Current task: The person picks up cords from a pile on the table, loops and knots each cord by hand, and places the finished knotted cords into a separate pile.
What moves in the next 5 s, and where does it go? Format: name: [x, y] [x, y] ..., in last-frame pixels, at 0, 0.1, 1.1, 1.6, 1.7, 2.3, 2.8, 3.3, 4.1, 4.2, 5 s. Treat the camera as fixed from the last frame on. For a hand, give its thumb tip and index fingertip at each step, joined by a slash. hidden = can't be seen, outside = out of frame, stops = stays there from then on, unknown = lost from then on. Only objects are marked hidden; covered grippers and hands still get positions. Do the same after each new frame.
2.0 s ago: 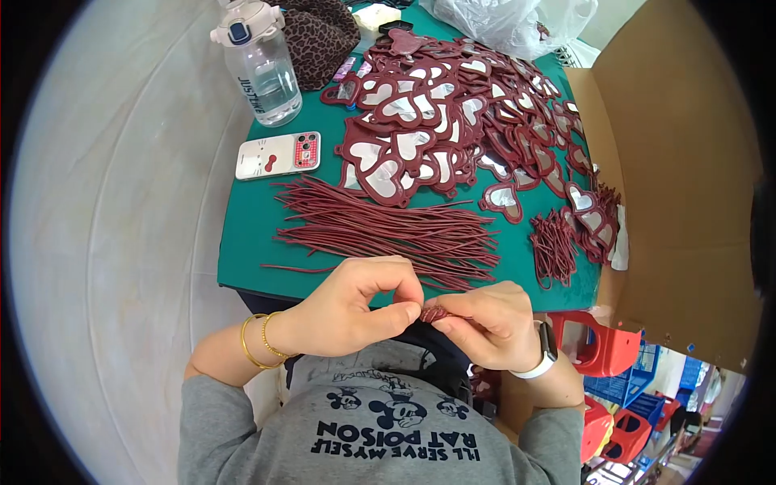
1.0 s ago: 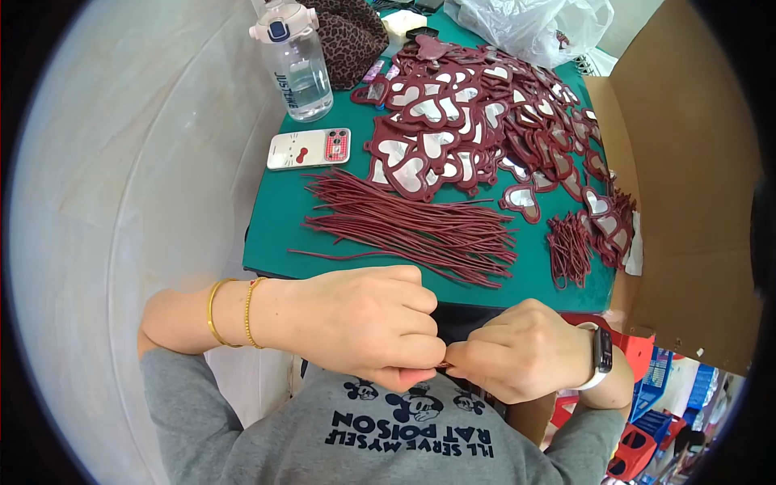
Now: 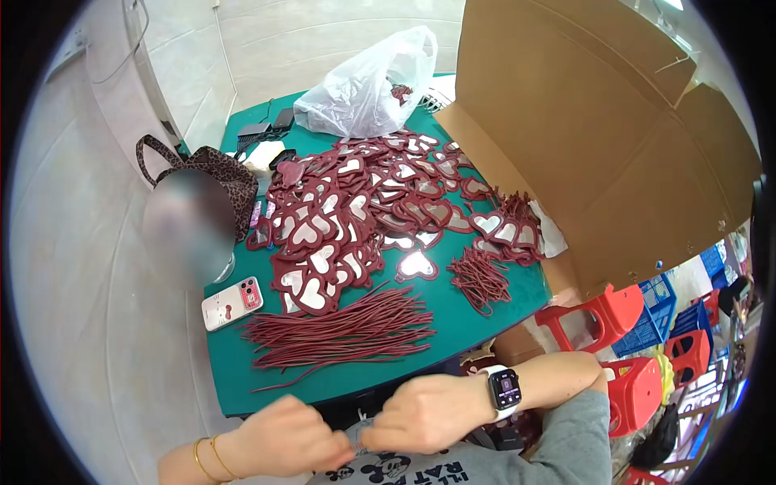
dark red cord: [356, 447] [339, 407] [372, 457] [365, 438] [359, 375] [362, 390] [364, 402] hidden hidden hidden hidden
dark red cord: [325, 365] [325, 365] [325, 365] [325, 365] hidden hidden hidden hidden [337, 366] [337, 363] [373, 389]
left hand: [345, 459]/[339, 444] [345, 437]/[342, 406] [354, 450]/[333, 450] [348, 442]/[337, 432] [338, 407]/[327, 377] [362, 425]/[342, 414] [352, 430]/[349, 406] [329, 367]/[329, 343] [319, 352]/[314, 341] [314, 350]/[304, 336] [337, 362]/[347, 362]
right hand: [390, 444]/[375, 435] [380, 410]/[366, 399] [380, 452]/[394, 438] [379, 435]/[389, 424] [375, 379]/[371, 367] [386, 403]/[384, 392] [396, 397]/[393, 389] [469, 284]/[473, 269] [350, 365]/[357, 353] [350, 363]/[357, 354] [364, 327]/[361, 322]

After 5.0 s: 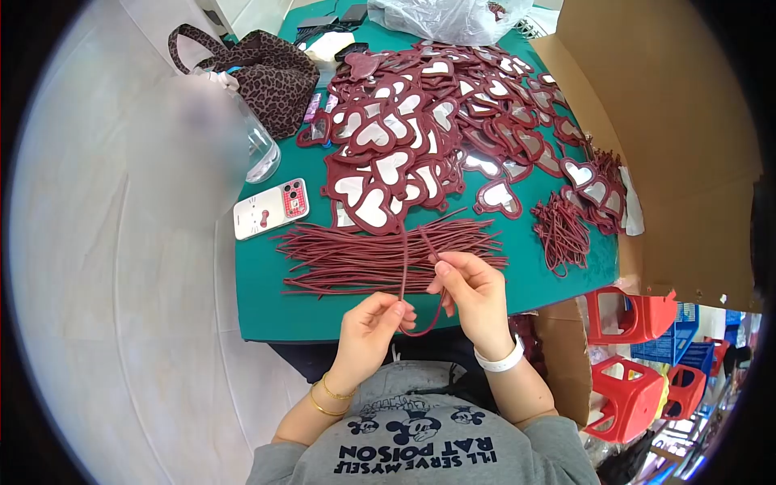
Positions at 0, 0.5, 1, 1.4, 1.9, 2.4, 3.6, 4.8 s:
dark red cord: [421, 333] [429, 333] [429, 334] [428, 337] [445, 345] [425, 290] [434, 272] [438, 278]
left hand: [394, 304]/[406, 304] [415, 322]/[420, 326] [417, 335]/[417, 336] [406, 290]/[413, 275] [420, 298]/[425, 288] [404, 289]/[411, 270] [396, 259]/[419, 271] [429, 283]/[425, 272]
right hand: [440, 267]/[435, 258] [429, 277]/[426, 270] [427, 286]/[421, 279] [425, 303]/[420, 292] [430, 309]/[424, 302] [441, 302]/[440, 300] [434, 290]/[432, 274] [446, 289]/[463, 284]

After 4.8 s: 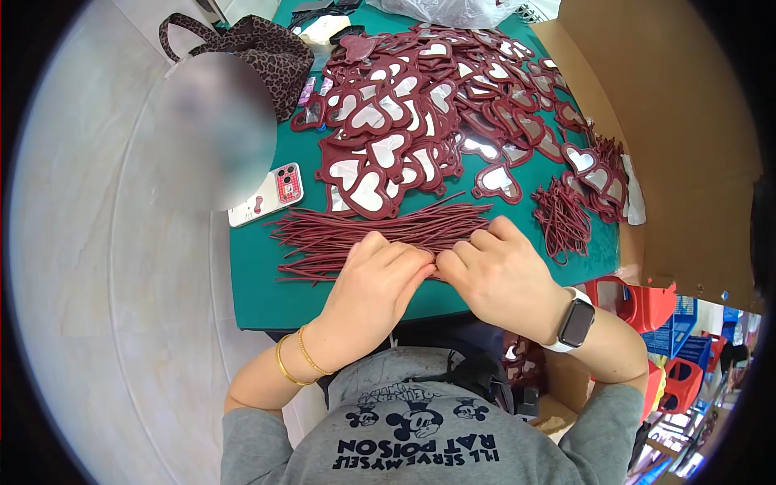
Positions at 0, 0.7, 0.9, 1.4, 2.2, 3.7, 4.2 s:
dark red cord: [434, 264] [441, 279] [439, 283] [433, 270] [431, 267] [419, 279] [430, 292]
left hand: [425, 270]/[421, 258] [428, 290]/[430, 278] [428, 287]/[434, 272] [429, 271]/[418, 278] [424, 280]/[423, 271] [411, 283]/[413, 281] [407, 301]/[408, 298]
right hand: [442, 276]/[460, 271] [446, 296]/[446, 274] [444, 299]/[445, 281] [445, 278]/[445, 269] [436, 271]/[428, 265] [425, 279]/[426, 262] [441, 298]/[439, 292]

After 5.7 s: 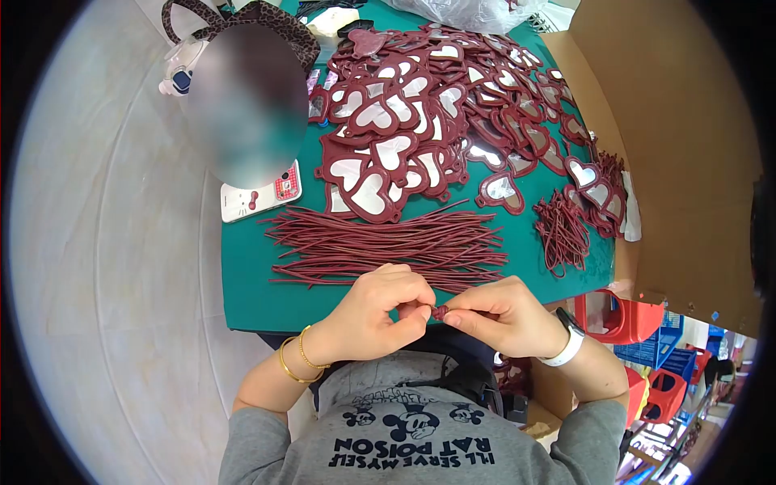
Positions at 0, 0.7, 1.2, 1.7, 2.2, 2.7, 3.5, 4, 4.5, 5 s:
dark red cord: [439, 313] [430, 315] [438, 333] [415, 331] [417, 376] [413, 357] hidden hidden hidden hidden
dark red cord: hidden hidden hidden hidden hidden hidden hidden [396, 275] [436, 308] [438, 334]
left hand: [421, 313]/[422, 314] [407, 317]/[408, 315] [438, 351]/[422, 335] [423, 359]/[412, 329] [400, 389]/[375, 369] [405, 368]/[378, 348] [375, 280]/[380, 260] [380, 280]/[385, 270] [410, 329]/[427, 320] [427, 352]/[429, 349]
right hand: [448, 321]/[447, 319] [443, 319]/[440, 319] [445, 335]/[447, 336] [435, 341]/[444, 333] [438, 381]/[442, 370] [433, 352]/[433, 345] [575, 225]/[578, 213] [413, 282]/[418, 261] [453, 260]/[439, 251] [427, 275]/[413, 272]

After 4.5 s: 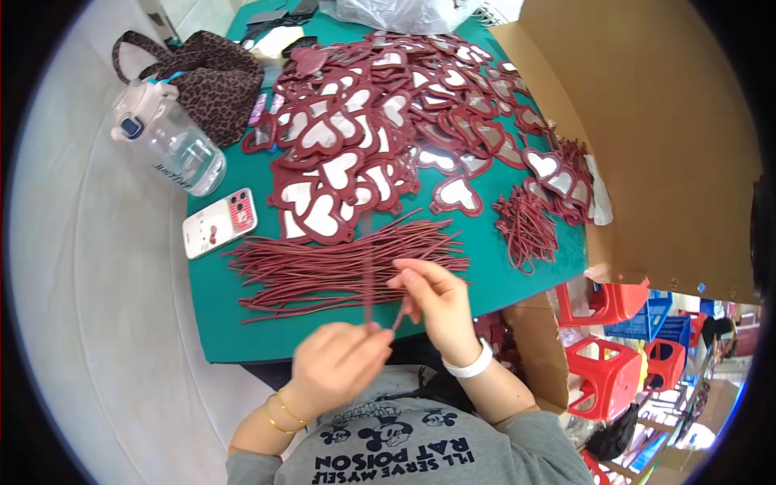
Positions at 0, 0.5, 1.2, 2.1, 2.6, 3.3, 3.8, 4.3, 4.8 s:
dark red cord: [395, 325] [402, 350] [359, 315] [384, 326] [385, 301] [385, 309] [387, 319] [380, 307] [376, 303]
left hand: [372, 348]/[385, 338] [395, 368]/[395, 365] [340, 319]/[340, 288] [362, 329]/[372, 352] [384, 320]/[380, 305] [377, 321]/[375, 310] [377, 326]/[379, 313] [372, 310]/[363, 319] [375, 306]/[369, 308]
right hand: [407, 275]/[392, 267] [382, 293]/[369, 291] [378, 329]/[382, 322] [412, 325]/[405, 310] [380, 319]/[375, 325] [401, 317]/[404, 309] [393, 330]/[394, 313] [392, 312]/[389, 306] [377, 313]/[375, 300]

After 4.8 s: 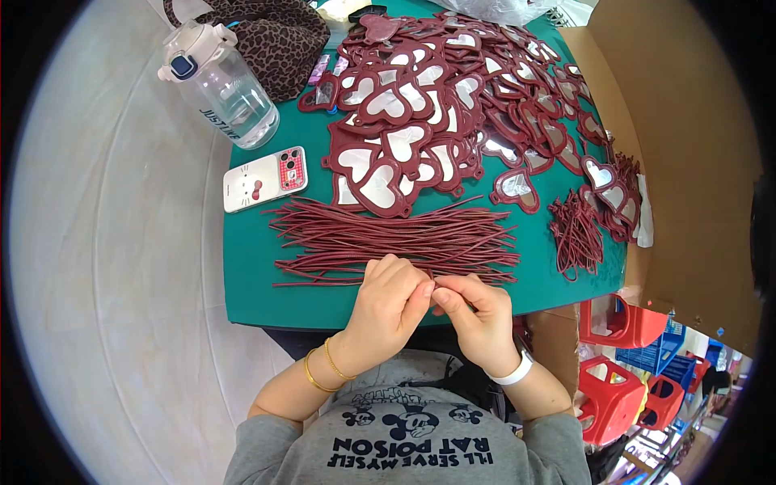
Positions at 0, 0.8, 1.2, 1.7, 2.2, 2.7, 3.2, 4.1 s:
dark red cord: [433, 286] [448, 293] [450, 292] [451, 307] [441, 310] [443, 326] [438, 326] [441, 314]
left hand: [433, 289]/[425, 291] [438, 300]/[433, 292] [443, 310]/[443, 299] [443, 312]/[448, 305] [434, 314]/[430, 310] [423, 330]/[424, 327] [413, 329]/[415, 324] [419, 314]/[419, 308]
right hand: [431, 297]/[431, 283] [459, 295]/[451, 289] [458, 289]/[458, 277] [458, 301]/[454, 296] [450, 306]/[450, 290] [458, 331]/[458, 319] [452, 335]/[446, 325] [458, 323]/[458, 316]

